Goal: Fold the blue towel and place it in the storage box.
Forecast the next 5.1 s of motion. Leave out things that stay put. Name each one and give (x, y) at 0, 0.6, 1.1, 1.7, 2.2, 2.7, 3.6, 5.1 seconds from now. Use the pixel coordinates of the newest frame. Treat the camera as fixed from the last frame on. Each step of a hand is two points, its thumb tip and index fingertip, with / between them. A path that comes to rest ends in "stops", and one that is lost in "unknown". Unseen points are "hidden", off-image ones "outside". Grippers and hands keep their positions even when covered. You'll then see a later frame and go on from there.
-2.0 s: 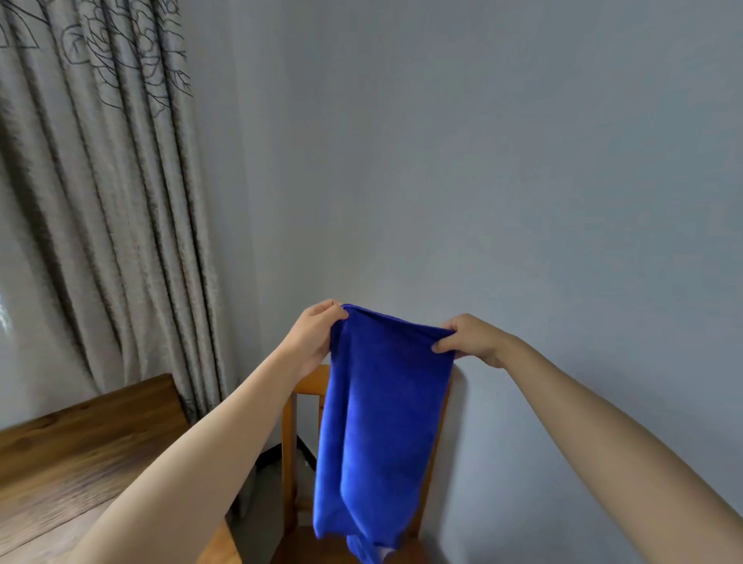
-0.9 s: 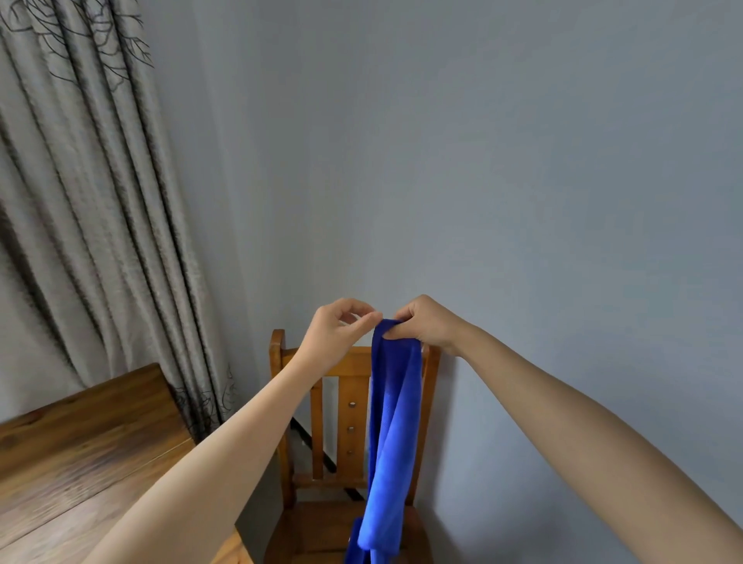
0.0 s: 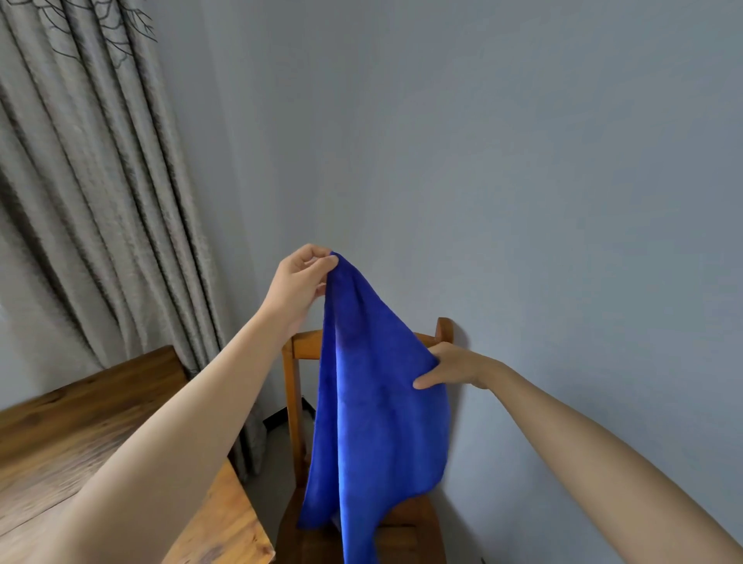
blue towel: (374, 407) (358, 411) (355, 414) (354, 437) (346, 434) (357, 365) (370, 468) outside
left hand: (334, 258)/(337, 262) (290, 257)/(289, 262) (263, 264)/(263, 268) (251, 281)/(251, 286) (250, 311)/(253, 315) (246, 240)/(241, 241) (242, 386)/(246, 393) outside
right hand: (409, 385)/(398, 372) (435, 405)/(414, 393) (430, 394)/(412, 388) (431, 428)/(406, 420) (464, 356)/(461, 359) (485, 247)/(479, 244) (516, 366)/(513, 366) (469, 535)/(465, 535)

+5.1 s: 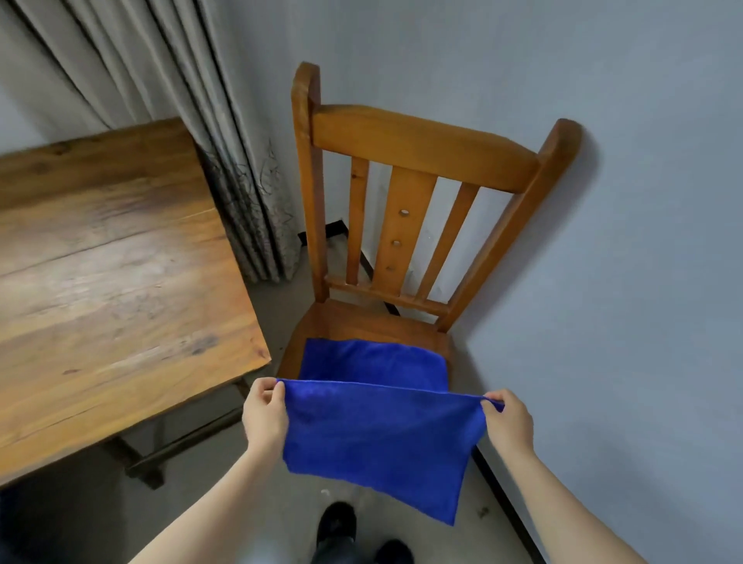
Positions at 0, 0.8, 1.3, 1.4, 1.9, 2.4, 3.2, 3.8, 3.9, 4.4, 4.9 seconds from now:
blue towel: (381, 424) (375, 407) (375, 407) (376, 405) (378, 400) (382, 400) (383, 424) (377, 452) (378, 453) (383, 446) (389, 402)
left hand: (277, 382)/(284, 382) (305, 341)/(306, 344) (323, 339)/(325, 343) (324, 338)/(327, 341) (306, 335)/(305, 332) (311, 327)/(311, 323) (298, 421)/(304, 422) (299, 467)/(277, 455) (305, 458)/(278, 454) (313, 443)/(310, 441) (310, 433)/(299, 406)
right hand: (488, 402)/(483, 400) (438, 350)/(435, 353) (430, 353)/(427, 355) (428, 358)/(427, 357) (446, 342)/(442, 339) (455, 331)/(455, 332) (471, 434)/(461, 424) (449, 469)/(467, 464) (445, 464)/(462, 464) (450, 442)/(450, 446) (455, 404)/(455, 398)

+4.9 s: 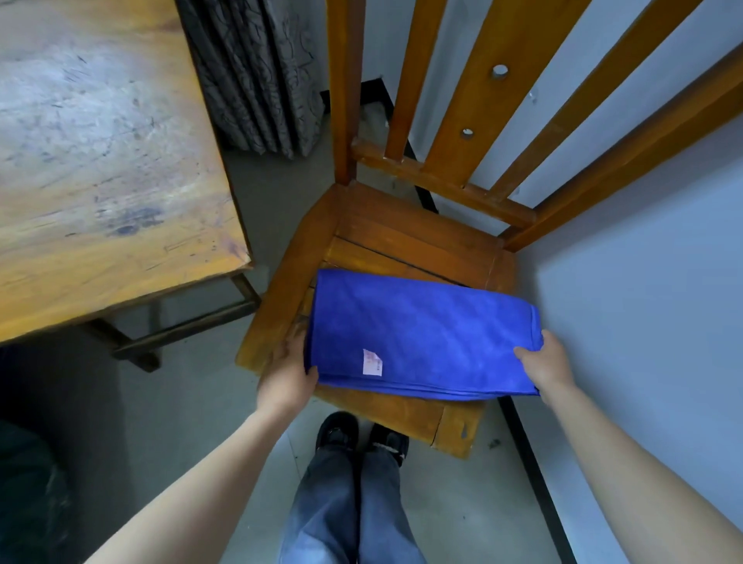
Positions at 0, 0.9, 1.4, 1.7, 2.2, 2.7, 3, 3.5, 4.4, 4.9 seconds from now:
blue towel: (424, 337) (367, 326) (370, 328) (373, 328) (365, 323) (361, 330) (361, 331) (351, 326) (347, 320) (394, 333)
left hand: (312, 361)/(301, 324) (315, 334)/(318, 327) (370, 308)/(367, 324) (351, 278)/(357, 281) (364, 337)/(334, 318) (360, 358)/(335, 350) (327, 355)/(324, 357) (305, 371)/(313, 361) (318, 407)/(330, 345) (345, 362)/(349, 335)
right hand: (515, 353)/(516, 345) (340, 340)/(336, 323) (381, 354)/(409, 320) (396, 337)/(400, 306) (381, 352)/(385, 314) (357, 288)/(361, 256) (361, 275)/(367, 267) (368, 340)/(356, 309) (375, 373)/(363, 358) (441, 337)/(416, 328)

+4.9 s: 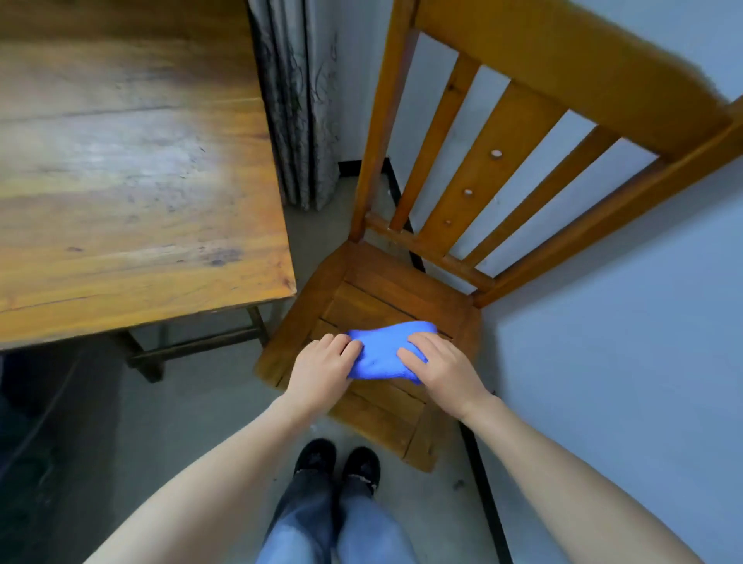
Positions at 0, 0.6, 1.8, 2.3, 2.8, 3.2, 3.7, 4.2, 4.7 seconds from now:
blue towel: (387, 351) (441, 149) hidden hidden hidden hidden hidden hidden hidden
left hand: (348, 370)/(353, 350) (292, 245)/(345, 102) unknown
right hand: (419, 357)/(403, 347) (556, 164)/(592, 84) unknown

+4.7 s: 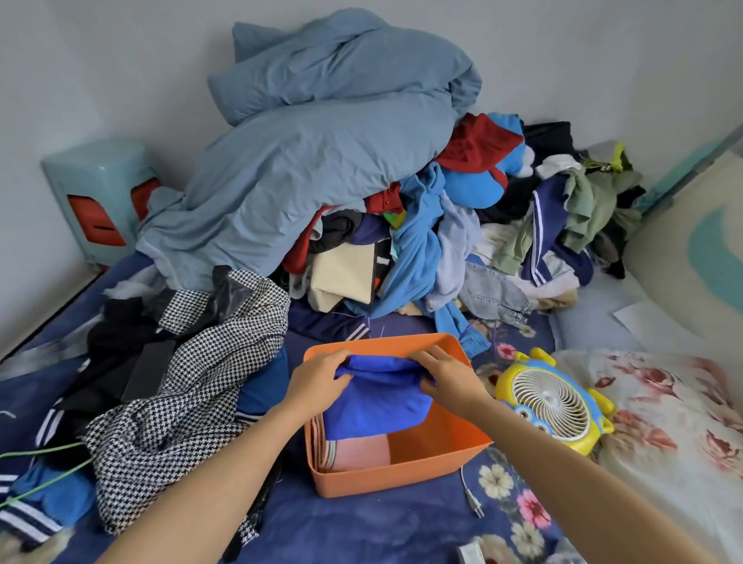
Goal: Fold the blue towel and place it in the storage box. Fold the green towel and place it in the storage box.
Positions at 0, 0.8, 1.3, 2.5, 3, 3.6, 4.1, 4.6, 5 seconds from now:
blue towel: (376, 398) (362, 378) (359, 417) (359, 417) (359, 417) hidden hidden hidden hidden
left hand: (348, 368)/(350, 360) (333, 412)/(342, 396) (343, 427)/(338, 423) (243, 483)/(231, 455) unknown
right hand: (425, 374)/(405, 352) (402, 388)/(393, 378) (397, 412)/(391, 403) (382, 449)/(358, 415) outside unknown

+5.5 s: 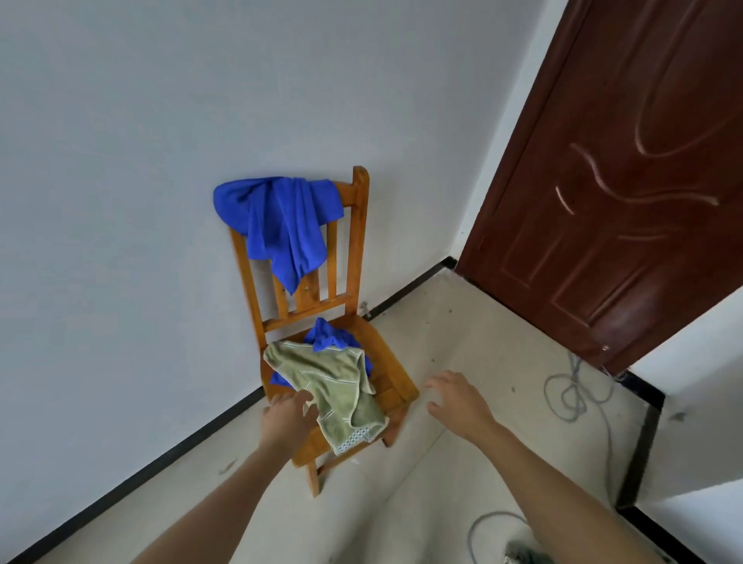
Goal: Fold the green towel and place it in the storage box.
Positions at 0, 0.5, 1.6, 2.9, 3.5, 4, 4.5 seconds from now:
green towel: (332, 390) (332, 390) (332, 390) (330, 362) (345, 302) (328, 231) (314, 223)
left hand: (309, 401)/(311, 397) (361, 376)/(357, 378) (341, 390)/(339, 395) (351, 386)/(349, 386) (308, 285)/(306, 278) (281, 179)/(286, 177) (293, 244)/(296, 237)
right hand: (426, 395)/(421, 375) (448, 328)/(435, 318) (376, 340)/(363, 341) (354, 336)/(350, 336) (338, 231)/(337, 235) (324, 118)/(335, 124) (295, 58)/(307, 63)

